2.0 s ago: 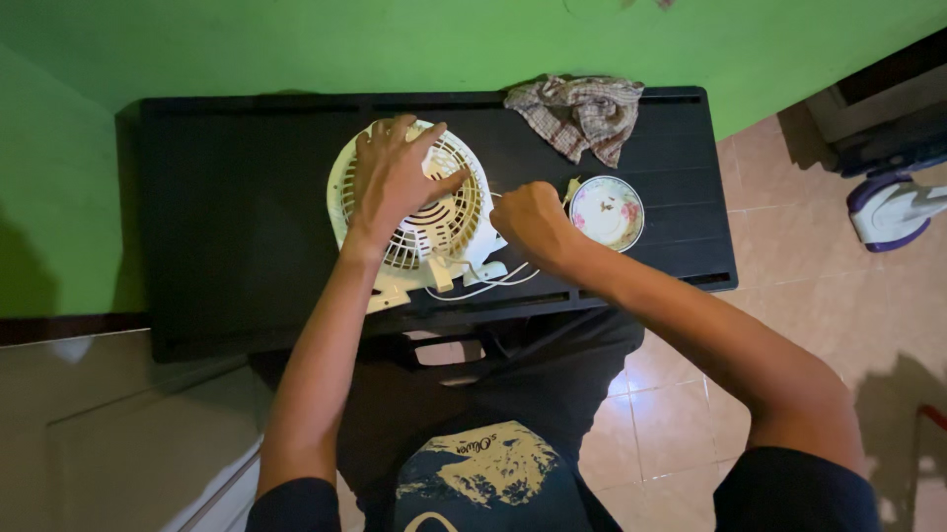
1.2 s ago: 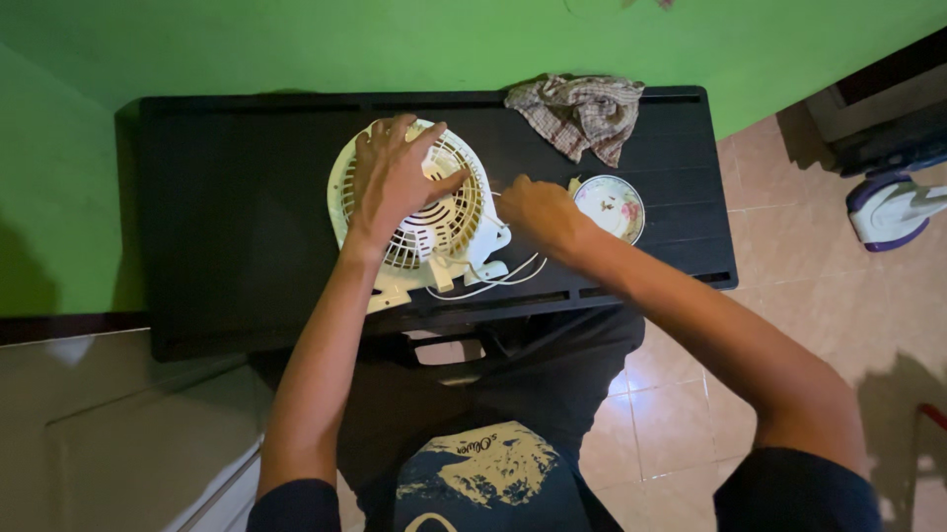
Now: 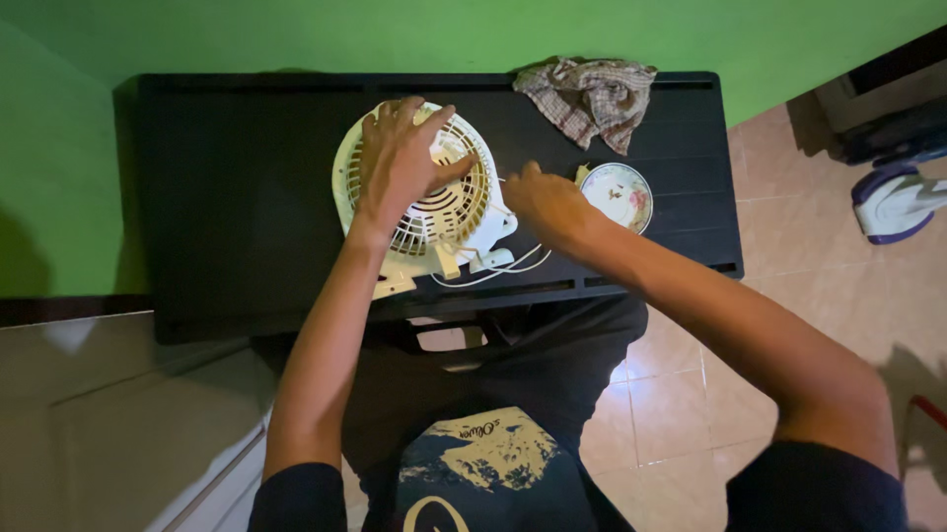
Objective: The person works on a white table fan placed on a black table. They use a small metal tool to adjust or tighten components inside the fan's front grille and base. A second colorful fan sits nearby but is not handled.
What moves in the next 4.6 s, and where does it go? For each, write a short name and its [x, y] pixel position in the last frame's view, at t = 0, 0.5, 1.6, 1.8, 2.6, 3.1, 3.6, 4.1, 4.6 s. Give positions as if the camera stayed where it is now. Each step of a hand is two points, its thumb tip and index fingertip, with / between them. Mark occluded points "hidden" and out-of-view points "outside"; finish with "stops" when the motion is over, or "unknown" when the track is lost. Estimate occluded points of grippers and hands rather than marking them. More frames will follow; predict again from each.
right hand: [520, 205]/[517, 198] [529, 211]/[533, 203] [531, 206]/[532, 201] [537, 200]/[532, 182] [527, 209]/[521, 199] [525, 212]/[524, 208] [539, 216]/[538, 216] [521, 217]/[521, 213] [520, 212]/[522, 204]

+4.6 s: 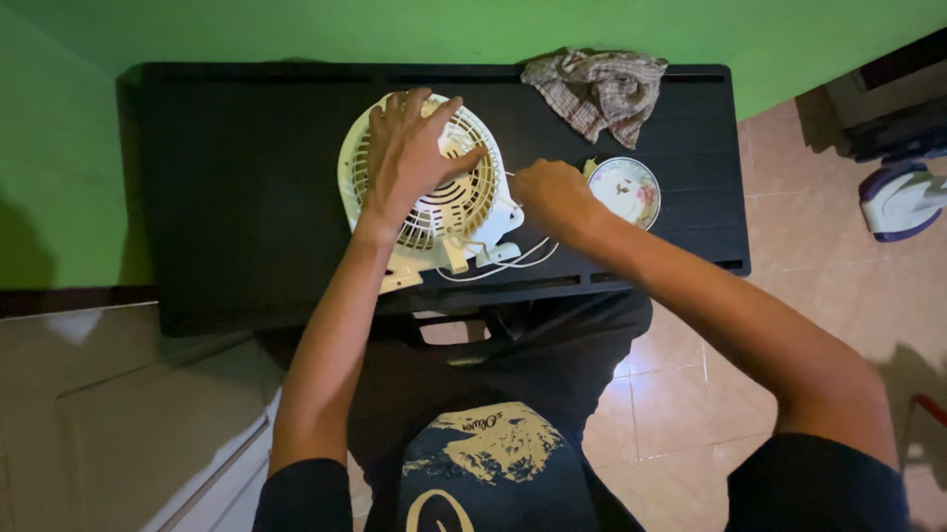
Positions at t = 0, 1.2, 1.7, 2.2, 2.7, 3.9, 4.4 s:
right hand: [525, 206]/[527, 197] [540, 216]/[538, 215] [534, 213]/[535, 212] [533, 203]/[537, 204] [530, 216]/[531, 215] [536, 216]/[532, 214] [533, 212]/[527, 208]

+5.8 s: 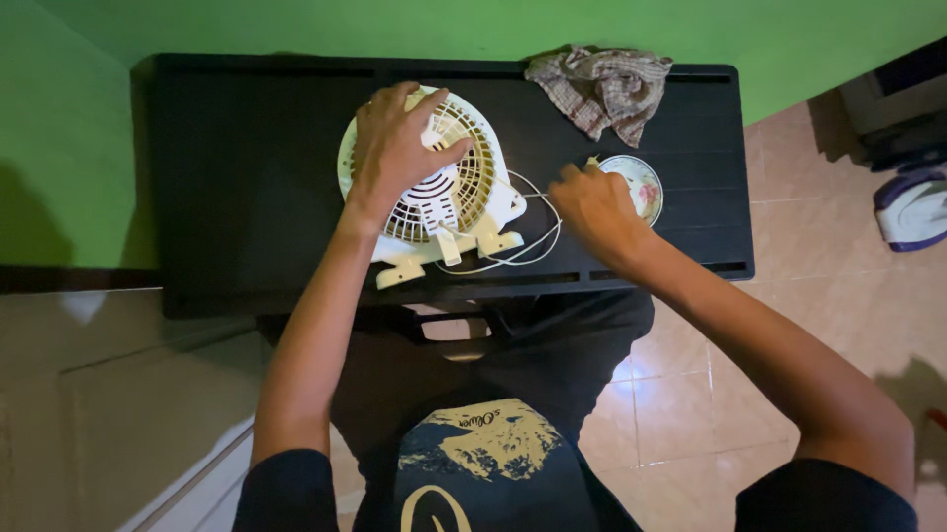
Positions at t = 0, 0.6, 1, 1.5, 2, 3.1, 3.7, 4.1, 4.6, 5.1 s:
small metal screwdriver: [542, 195] [548, 211] [535, 215] [529, 214] stops
left hand: [470, 149]/[441, 94] [486, 161]/[452, 101] [486, 163]/[451, 101] [487, 162]/[451, 100] [490, 162]/[450, 99] stops
right hand: [569, 208]/[566, 202] [569, 227]/[565, 218] [558, 225]/[554, 222] [557, 229]/[548, 219] [542, 229]/[546, 230] [558, 227]/[554, 217] [565, 235]/[555, 220] [559, 234]/[554, 217] [565, 237]/[555, 220] [536, 228]/[538, 226]

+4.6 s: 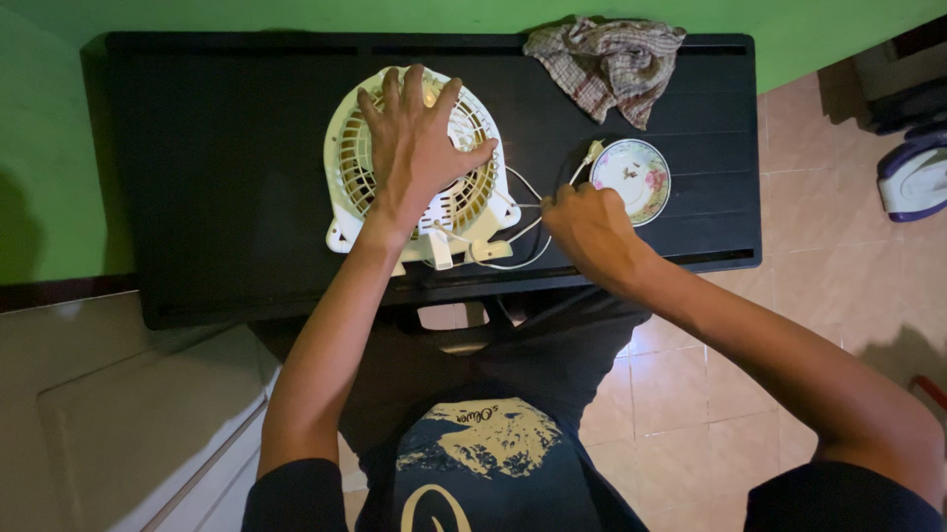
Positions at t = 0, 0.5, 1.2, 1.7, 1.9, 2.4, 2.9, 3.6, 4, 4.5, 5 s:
right hand: [572, 229]/[562, 210] [542, 220]/[544, 219] [534, 205]/[529, 201] [536, 217]/[538, 219] [537, 215]/[536, 214] [542, 215]/[543, 217] [550, 215]/[553, 220] [544, 213]/[543, 208] [543, 214]/[556, 212] [545, 219]/[549, 220] [530, 204]/[545, 205]

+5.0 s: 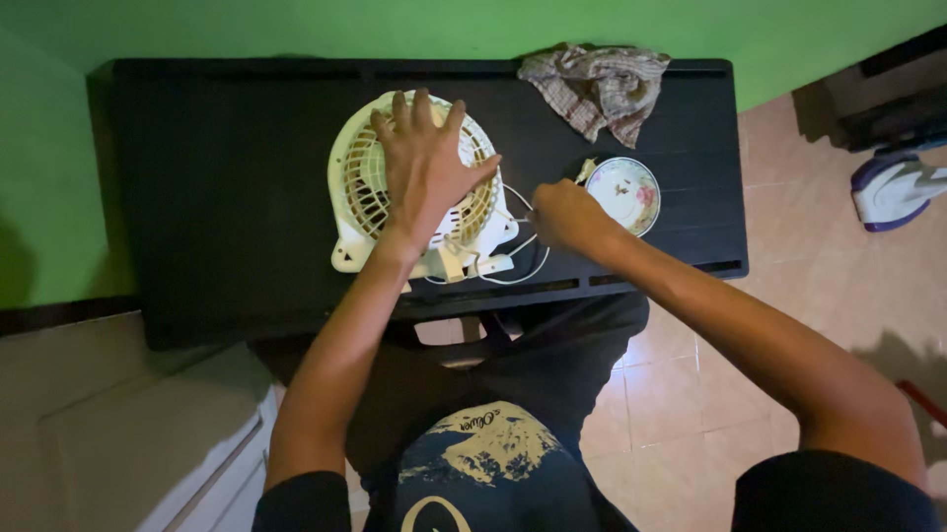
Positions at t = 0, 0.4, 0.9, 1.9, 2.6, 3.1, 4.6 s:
small metal screwdriver: [527, 219] [528, 215] [530, 214] [535, 218] [534, 215] [545, 213] [512, 191]
right hand: [530, 218]/[545, 219] [549, 227]/[557, 229] [537, 219]/[548, 214] [569, 226]/[572, 228] [564, 225]/[572, 227] [555, 206]/[561, 214] [531, 214]/[535, 213]

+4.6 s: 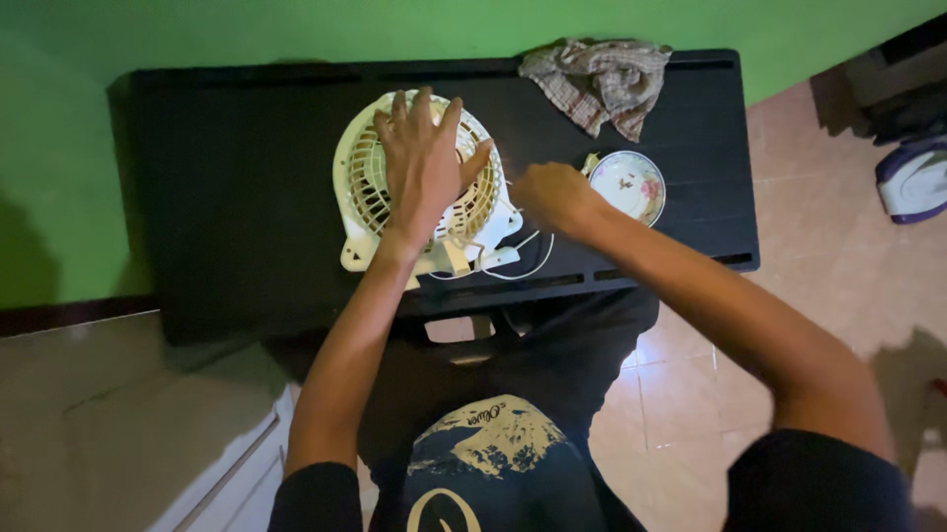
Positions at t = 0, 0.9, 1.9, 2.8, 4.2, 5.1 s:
white table fan: [423, 183] [429, 159] [428, 162] [435, 158] [430, 150] [429, 152]
small metal screwdriver: [511, 183] [509, 193] [425, 249] [418, 256] hidden hidden
left hand: [490, 139]/[456, 97] [404, 252]/[398, 241] [425, 261]/[416, 249] [434, 259]/[426, 248] [438, 259]/[428, 249] [442, 262]/[429, 251]
right hand: [530, 206]/[534, 205] [529, 216]/[506, 200] [455, 258]/[447, 246] [439, 268]/[439, 260] [435, 271]/[439, 260] [446, 277]/[453, 275]

